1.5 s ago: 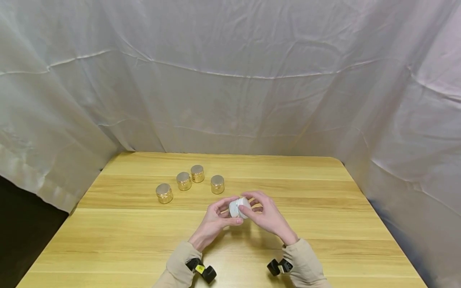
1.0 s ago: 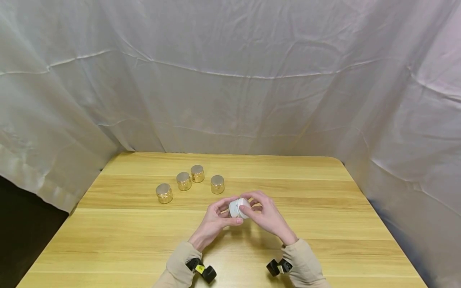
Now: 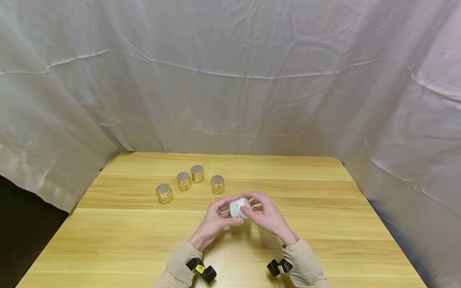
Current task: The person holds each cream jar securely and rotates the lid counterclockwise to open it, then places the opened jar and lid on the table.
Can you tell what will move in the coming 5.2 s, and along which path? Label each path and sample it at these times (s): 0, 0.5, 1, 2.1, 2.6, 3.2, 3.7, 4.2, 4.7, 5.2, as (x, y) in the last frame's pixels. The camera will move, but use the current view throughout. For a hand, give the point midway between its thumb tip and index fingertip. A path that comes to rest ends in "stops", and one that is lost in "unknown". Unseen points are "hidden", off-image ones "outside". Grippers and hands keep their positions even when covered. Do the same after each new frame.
white jar lid: (244, 207) (244, 208) (245, 207) (245, 207) (245, 207) (245, 207) (247, 207) (255, 202) (260, 200) (271, 193)
right hand: (241, 203) (243, 201) (243, 203) (244, 200) (243, 202) (242, 203) (245, 204) (255, 198) (262, 196) (272, 192)

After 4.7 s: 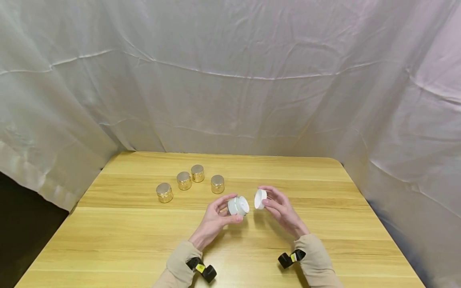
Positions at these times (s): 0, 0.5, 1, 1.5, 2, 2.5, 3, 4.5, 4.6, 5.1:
white cream jar: (238, 206) (237, 206) (237, 205) (237, 205) (235, 206) (245, 199) (259, 192) (271, 186) stops
white jar lid: (260, 199) (270, 193) (283, 190) (287, 190) stops
left hand: (240, 207) (239, 206) (239, 206) (239, 206) (239, 207) (249, 200) (262, 193) (273, 188) (273, 187) (269, 186)
right hand: (262, 195) (272, 192) (285, 188) (289, 187) (291, 188) (295, 188) (300, 190) (298, 192) stops

